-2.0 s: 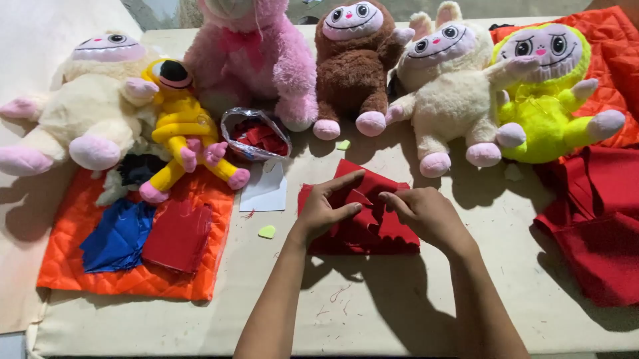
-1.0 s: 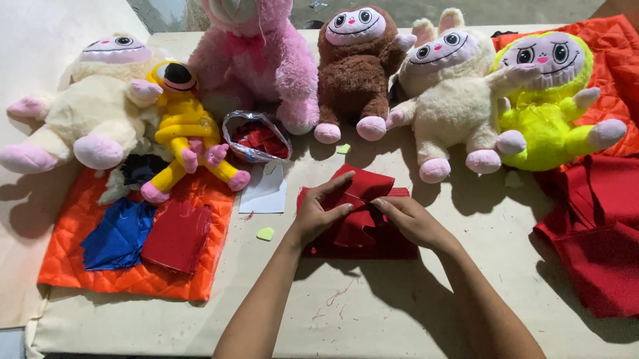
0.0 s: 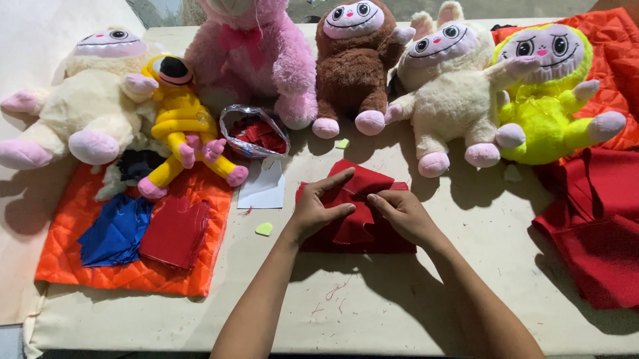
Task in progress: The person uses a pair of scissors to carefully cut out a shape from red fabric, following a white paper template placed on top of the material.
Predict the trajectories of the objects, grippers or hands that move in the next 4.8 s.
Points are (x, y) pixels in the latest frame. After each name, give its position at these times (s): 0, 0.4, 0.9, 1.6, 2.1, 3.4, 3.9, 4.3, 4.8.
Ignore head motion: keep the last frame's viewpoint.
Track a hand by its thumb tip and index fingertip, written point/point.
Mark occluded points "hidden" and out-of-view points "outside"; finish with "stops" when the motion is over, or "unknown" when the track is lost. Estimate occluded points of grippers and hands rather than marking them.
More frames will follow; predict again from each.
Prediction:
left hand: (355, 208)/(353, 169) (355, 210)/(352, 169) (360, 217)/(358, 173) (362, 218)/(360, 175) (353, 203)/(355, 173) (362, 222)/(363, 179) (363, 225)/(363, 178) stops

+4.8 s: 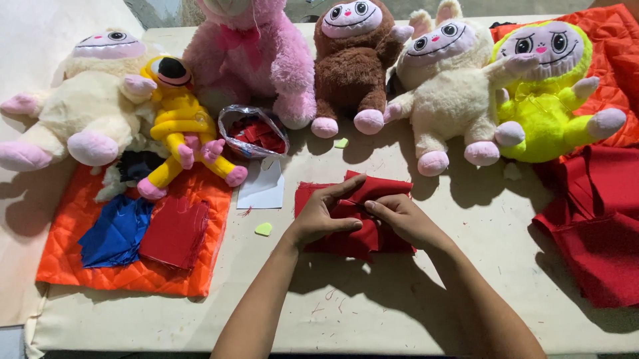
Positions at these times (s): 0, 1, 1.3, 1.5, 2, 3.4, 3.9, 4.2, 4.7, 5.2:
small black thread snips: (364, 206) (363, 207) (363, 207) (362, 207) (369, 199) (391, 181) (414, 173) (469, 184) (498, 178) (358, 210)
red vest-shaped fabric cutout: hidden hidden hidden hidden hidden (368, 209) (390, 199) (453, 214) (461, 217) (461, 217)
red fabric sheet with cut edges: (358, 204) (358, 206) (358, 207) (357, 207) (361, 198) (348, 183) (349, 182) (349, 182) stops
left hand: (362, 228)/(362, 176) (363, 231)/(364, 178) (364, 233)/(366, 179) (364, 233)/(366, 179) (364, 228)/(360, 172) (350, 190)/(354, 182) (340, 180)/(344, 175) (327, 177)/(328, 170) (333, 189)/(323, 165) (324, 195)/(340, 177)
right hand: (371, 202)/(369, 221) (370, 203)/(370, 220) (369, 204)/(368, 223) (368, 205)/(366, 222) (376, 192)/(364, 205) (375, 193)/(380, 196) (406, 183)/(405, 180) (463, 199)/(471, 203) (477, 184)/(494, 199) (371, 211)/(353, 199)

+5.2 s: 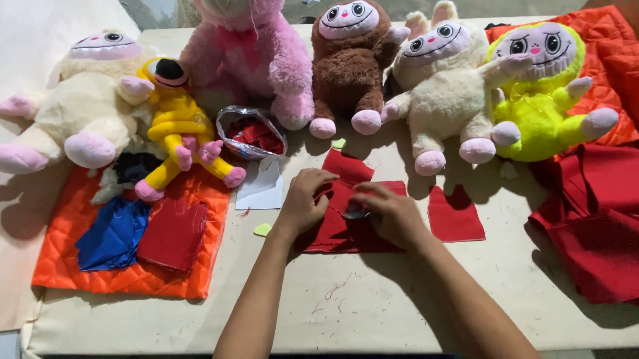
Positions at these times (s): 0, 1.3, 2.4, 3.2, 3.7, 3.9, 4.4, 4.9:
small black thread snips: (357, 210) (388, 194) (389, 202) (409, 180) (403, 183) stops
white paper template: (259, 187) (259, 187) (259, 187) (273, 179) (274, 182) (275, 180) (270, 171) (361, 209)
red fabric sheet with cut edges: (344, 179) (343, 208) (347, 213) (325, 207) stops
left hand: (323, 196)/(339, 178) (328, 192)/(333, 177) (333, 193)/(335, 175) (291, 182)/(267, 167) (294, 188)/(241, 164) (295, 192)/(243, 164) (265, 162)/(248, 139) (362, 206)/(347, 178)
right hand: (370, 212)/(352, 199) (375, 218)/(376, 206) (382, 228)/(389, 211) (396, 187)/(400, 185) (394, 189)/(394, 186) stops

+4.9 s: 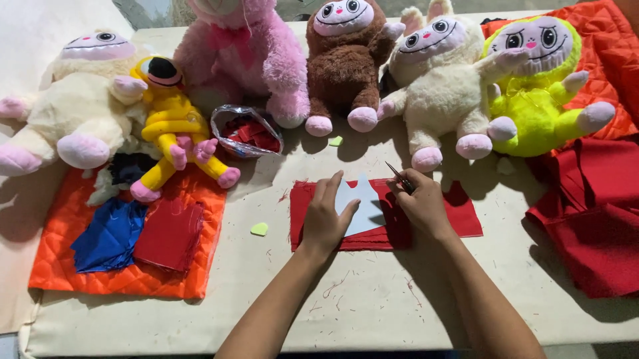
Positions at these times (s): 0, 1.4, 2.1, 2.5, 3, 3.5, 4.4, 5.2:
small black thread snips: (401, 179) (420, 158) (406, 159) (405, 159) (404, 159) (402, 159) (402, 167) (391, 178)
yellow-green tailor's chalk: (260, 229) (260, 229) (260, 229) (260, 229) (260, 229) (260, 229) (256, 223) (381, 177)
left hand: (359, 203)/(343, 175) (370, 230)/(369, 206) (371, 230)/(371, 206) (372, 230)/(372, 207) (371, 230)/(370, 206) (310, 173)/(315, 169) (261, 230)/(257, 219) (360, 220)/(354, 187)
right hand: (391, 184)/(391, 182) (419, 155)/(406, 166) (407, 163)/(393, 167) (410, 163)/(393, 167) (410, 164)/(394, 168) (408, 165)/(395, 169) (402, 174)/(395, 170) (385, 183)/(381, 181)

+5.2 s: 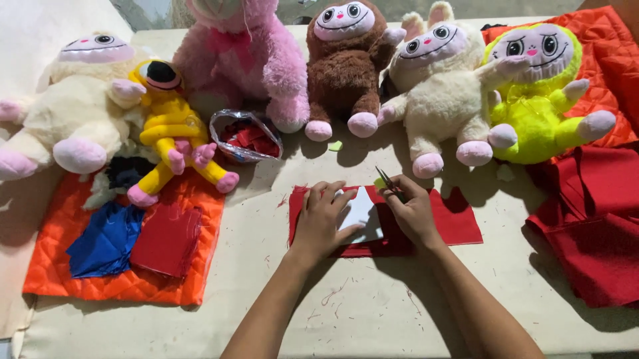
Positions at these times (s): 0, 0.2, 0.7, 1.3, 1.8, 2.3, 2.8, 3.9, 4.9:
small black thread snips: (390, 184) (386, 185) (401, 186) (409, 179) (405, 184) (404, 178) (397, 179) (399, 184) (378, 195)
white paper template: (359, 216) (355, 216) (340, 209) (302, 243) (309, 242) (289, 241) (323, 238) (331, 250) (322, 267)
yellow-green tailor's chalk: (380, 183) (378, 185) (389, 187) (394, 189) (391, 192) hidden hidden (407, 191) hidden
red fabric sheet with cut edges: (354, 246) (354, 246) (354, 246) (354, 246) (345, 233) (356, 235) (349, 200) (347, 203) (338, 210)
left hand: (359, 227)/(354, 193) (355, 227)/(344, 192) (337, 195)/(325, 171) (319, 213)/(305, 193) (319, 206)/(317, 203) (294, 189)/(289, 183) (342, 211)/(344, 194) (350, 201)/(339, 174) (351, 196)/(335, 161)
right hand: (385, 190)/(381, 188) (379, 192)/(378, 191) (385, 188)/(398, 199) (389, 188)/(396, 196) (388, 192)/(393, 195) (393, 197)/(386, 191) (388, 189)/(379, 182) (391, 192)/(405, 185) (366, 205)/(360, 197)

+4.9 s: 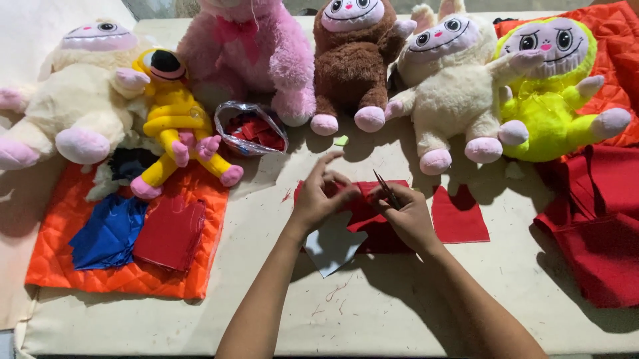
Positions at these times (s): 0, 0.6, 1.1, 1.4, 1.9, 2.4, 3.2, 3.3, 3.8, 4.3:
small black thread snips: (386, 190) (383, 185) (368, 191) (369, 194) (375, 188) (370, 192) (376, 186) (373, 186) (374, 187) (373, 193)
red fabric sheet with cut edges: (359, 204) (349, 196) (340, 195) (339, 196) (338, 195) (342, 195) (343, 194) (342, 193) (348, 197) (353, 202)
left hand: (359, 191)/(343, 155) (352, 186)/(349, 192) (347, 181)/(335, 177) (348, 182)/(337, 179) (346, 180)/(334, 178) (354, 186)/(342, 183) (361, 191)/(348, 184) (361, 191)/(348, 185) (368, 200)/(357, 190) (375, 210)/(365, 199)
right hand: (374, 201)/(368, 192) (374, 190)/(371, 196) (379, 190)/(373, 211) (375, 194)/(369, 211) (383, 187)/(375, 206) (376, 191)/(372, 211) (384, 186)/(375, 207) (381, 187)/(374, 206) stops

